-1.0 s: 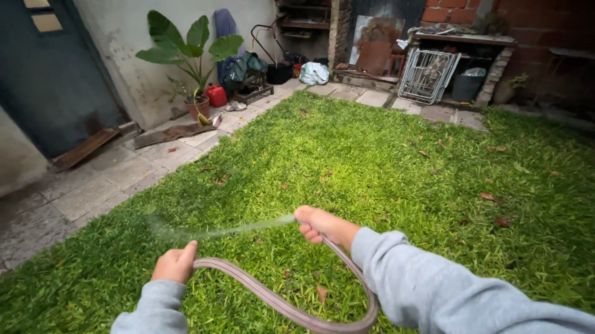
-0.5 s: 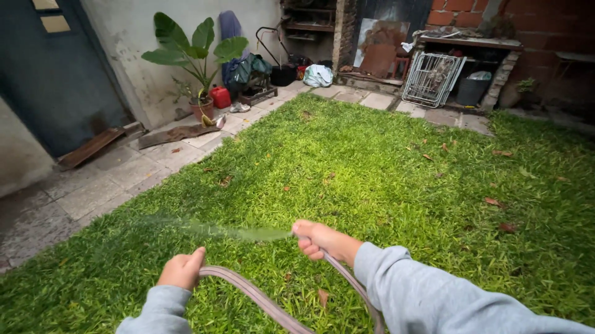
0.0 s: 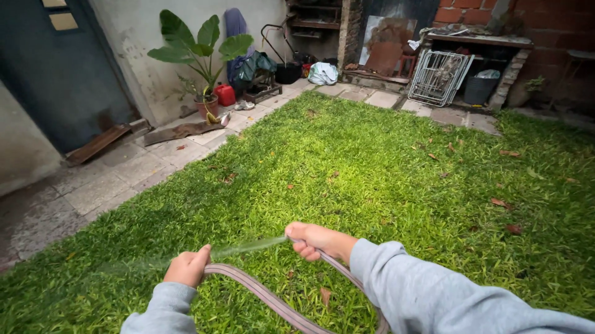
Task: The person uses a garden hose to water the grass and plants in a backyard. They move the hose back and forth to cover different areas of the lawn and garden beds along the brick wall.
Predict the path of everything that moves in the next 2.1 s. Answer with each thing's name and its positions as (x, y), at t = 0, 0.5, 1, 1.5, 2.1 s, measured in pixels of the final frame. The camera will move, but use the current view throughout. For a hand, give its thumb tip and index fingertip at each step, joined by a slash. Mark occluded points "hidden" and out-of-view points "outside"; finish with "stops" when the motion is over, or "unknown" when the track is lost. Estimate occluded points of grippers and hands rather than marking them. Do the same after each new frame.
pinkish-gray garden hose: (305, 325) (307, 321) (313, 319) (315, 322) (327, 311)
left hand: (206, 247)/(208, 274) (196, 244)/(197, 273) (207, 244)/(210, 270) (218, 244)/(218, 270) (221, 238)/(223, 265)
right hand: (288, 231)/(292, 236) (325, 200)/(321, 206) (337, 193)/(333, 198) (312, 206)/(316, 213) (366, 184)/(362, 189)

